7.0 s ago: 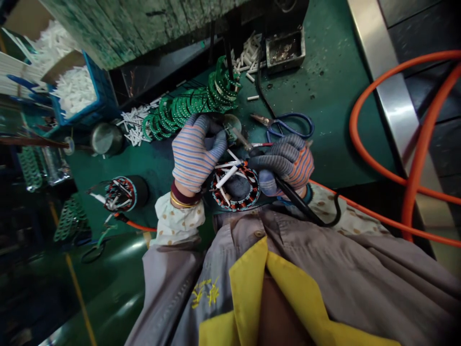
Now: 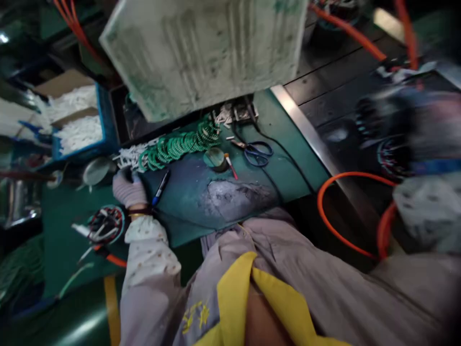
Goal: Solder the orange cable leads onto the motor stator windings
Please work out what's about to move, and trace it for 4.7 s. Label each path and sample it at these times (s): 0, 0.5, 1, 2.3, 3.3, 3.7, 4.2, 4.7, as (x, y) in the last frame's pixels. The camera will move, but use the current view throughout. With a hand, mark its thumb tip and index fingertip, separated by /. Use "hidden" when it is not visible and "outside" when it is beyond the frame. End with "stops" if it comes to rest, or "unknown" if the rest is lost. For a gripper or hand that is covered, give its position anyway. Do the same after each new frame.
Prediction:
motor stator with orange cable: (396, 157) hidden hidden (236, 205) stops
white insulating sleeve: hidden hidden hidden (226, 169) (207, 167) (209, 166) (213, 169) hidden
left hand: (140, 173)/(136, 173) (187, 145)/(175, 145) (202, 137)/(201, 130) (230, 184)/(224, 176) (213, 163)/(210, 162) (213, 161)/(208, 163) (220, 167)/(214, 165) (238, 179)/(229, 179)

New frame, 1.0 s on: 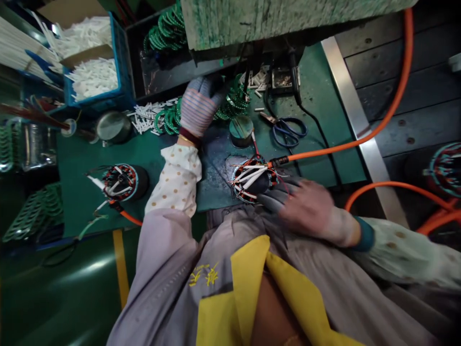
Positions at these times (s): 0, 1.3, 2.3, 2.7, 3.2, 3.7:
white insulating sleeve: hidden (258, 136) (236, 130) (236, 131) (243, 133) hidden
left hand: (222, 104)/(223, 95) (261, 153)/(251, 146) (248, 124)/(239, 126) (244, 124)/(234, 128) (256, 130)/(241, 131) (264, 153)/(250, 153)

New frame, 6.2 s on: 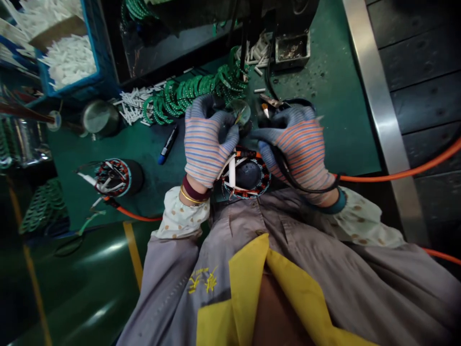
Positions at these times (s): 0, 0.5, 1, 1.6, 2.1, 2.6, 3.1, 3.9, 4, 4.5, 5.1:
black soldering iron: (270, 135) (272, 156) (275, 156) (278, 154) (283, 151) (294, 147) (288, 149) (297, 145) (304, 142) (273, 126) (269, 133)
right hand: (251, 137)/(246, 127) (254, 171)/(251, 160) (258, 173)/(252, 160) (274, 178)/(261, 161) (274, 174)/(262, 160) (276, 171)/(259, 159) (267, 173)/(256, 161) (274, 173)/(257, 160) (280, 170)/(261, 158) (248, 132)/(240, 116) (246, 131)/(244, 122)

